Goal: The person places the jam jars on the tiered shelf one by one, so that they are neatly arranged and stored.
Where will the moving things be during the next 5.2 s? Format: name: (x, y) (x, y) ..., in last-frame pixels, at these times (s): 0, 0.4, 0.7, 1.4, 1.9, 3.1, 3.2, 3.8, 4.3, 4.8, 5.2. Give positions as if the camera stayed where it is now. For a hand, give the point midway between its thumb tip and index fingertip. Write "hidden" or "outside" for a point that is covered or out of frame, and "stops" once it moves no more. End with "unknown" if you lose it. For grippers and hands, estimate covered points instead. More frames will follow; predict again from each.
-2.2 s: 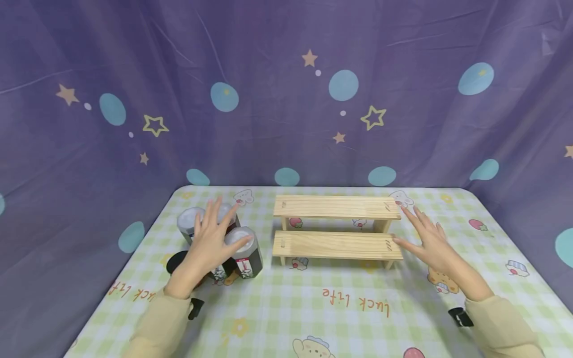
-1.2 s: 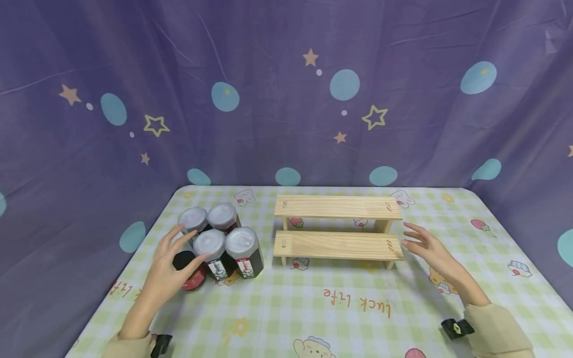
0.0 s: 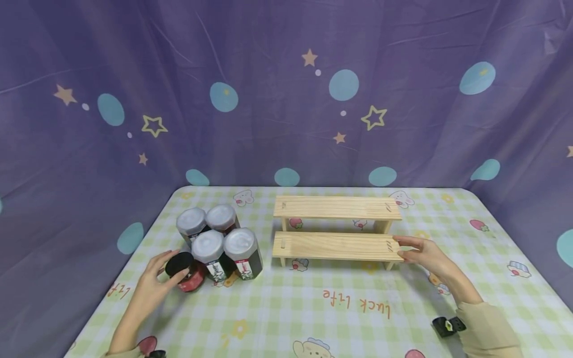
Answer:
small red jam jar with black lid: (185, 272) (185, 272) (185, 272) (185, 273) (180, 267) (162, 239) (162, 233) (188, 216) (221, 209) (249, 204) (273, 203)
left hand: (176, 259) (179, 261) (181, 263) (178, 264) (172, 258) (153, 228) (154, 223) (179, 205) (213, 196) (244, 192) (269, 191)

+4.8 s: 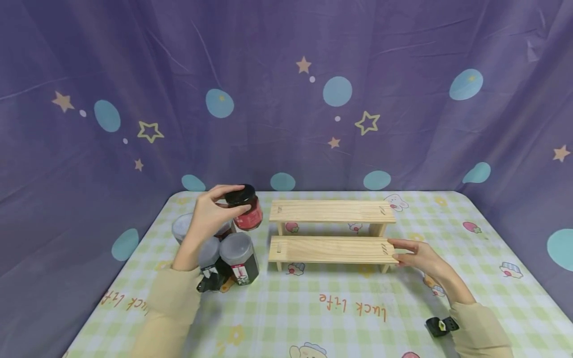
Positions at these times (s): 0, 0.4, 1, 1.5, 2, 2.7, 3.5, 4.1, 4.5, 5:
small red jam jar with black lid: (244, 207) (268, 205) (303, 206) (328, 204) (345, 202) (358, 198) (369, 198) stops
left hand: (240, 196) (265, 194) (303, 197) (329, 195) (346, 192) (360, 189) (371, 188) (372, 187) (364, 189) (352, 204)

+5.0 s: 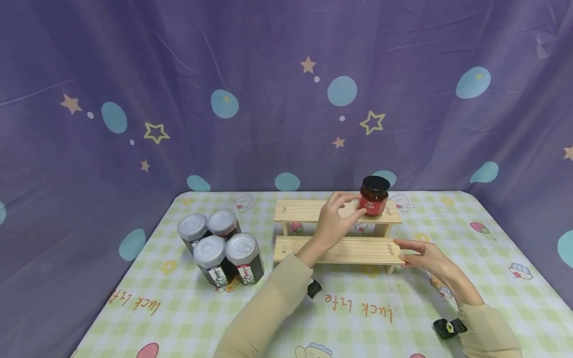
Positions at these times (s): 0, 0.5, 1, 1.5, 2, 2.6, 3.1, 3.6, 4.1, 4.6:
left hand: (357, 204) (333, 218) (304, 228) (276, 234) (250, 240) (226, 245) (215, 248) (213, 250) stops

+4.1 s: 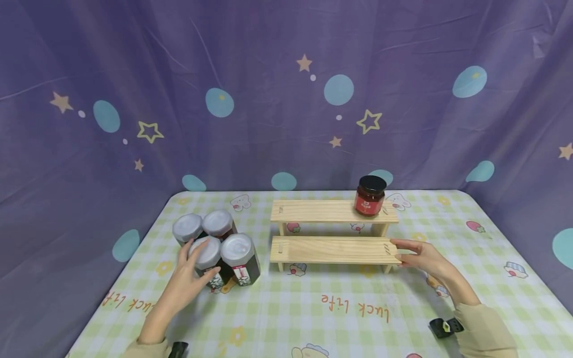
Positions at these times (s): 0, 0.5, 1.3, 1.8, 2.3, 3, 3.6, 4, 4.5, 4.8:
dark hexagonal jam jar with grey lid: (210, 263) (210, 262) (210, 262) (209, 262) (206, 262) (200, 253) (193, 236) (197, 226) (210, 217) (222, 211)
left hand: (207, 253) (207, 253) (206, 253) (203, 253) (198, 251) (192, 242) (184, 223) (189, 214) (202, 204) (214, 198)

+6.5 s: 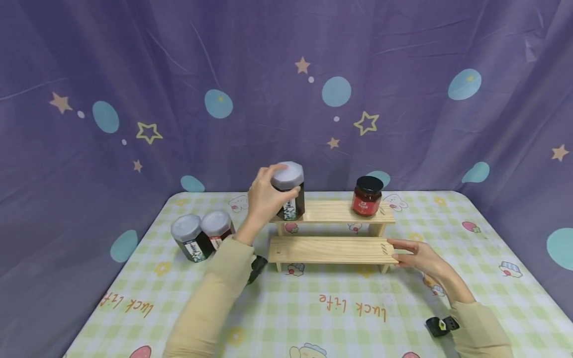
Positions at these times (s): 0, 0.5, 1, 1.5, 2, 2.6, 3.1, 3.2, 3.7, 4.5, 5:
dark hexagonal jam jar with grey lid: (289, 191) (306, 190) (320, 191) (330, 192) stops
left hand: (286, 177) (303, 176) (318, 176) (328, 178) (332, 179) (335, 179) (334, 179) (332, 180) (319, 188) (303, 211) (291, 223)

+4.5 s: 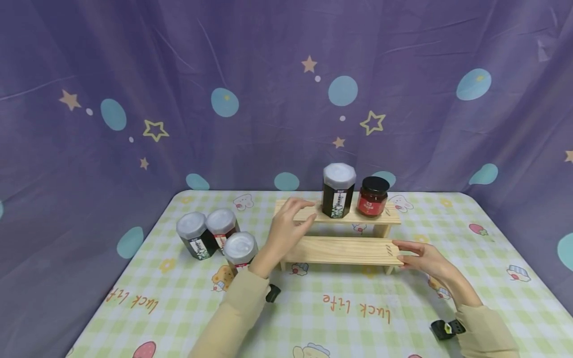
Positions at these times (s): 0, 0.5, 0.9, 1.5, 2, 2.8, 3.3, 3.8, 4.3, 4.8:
left hand: (308, 210) (295, 223) (281, 229) (255, 236) (244, 240) (240, 248) stops

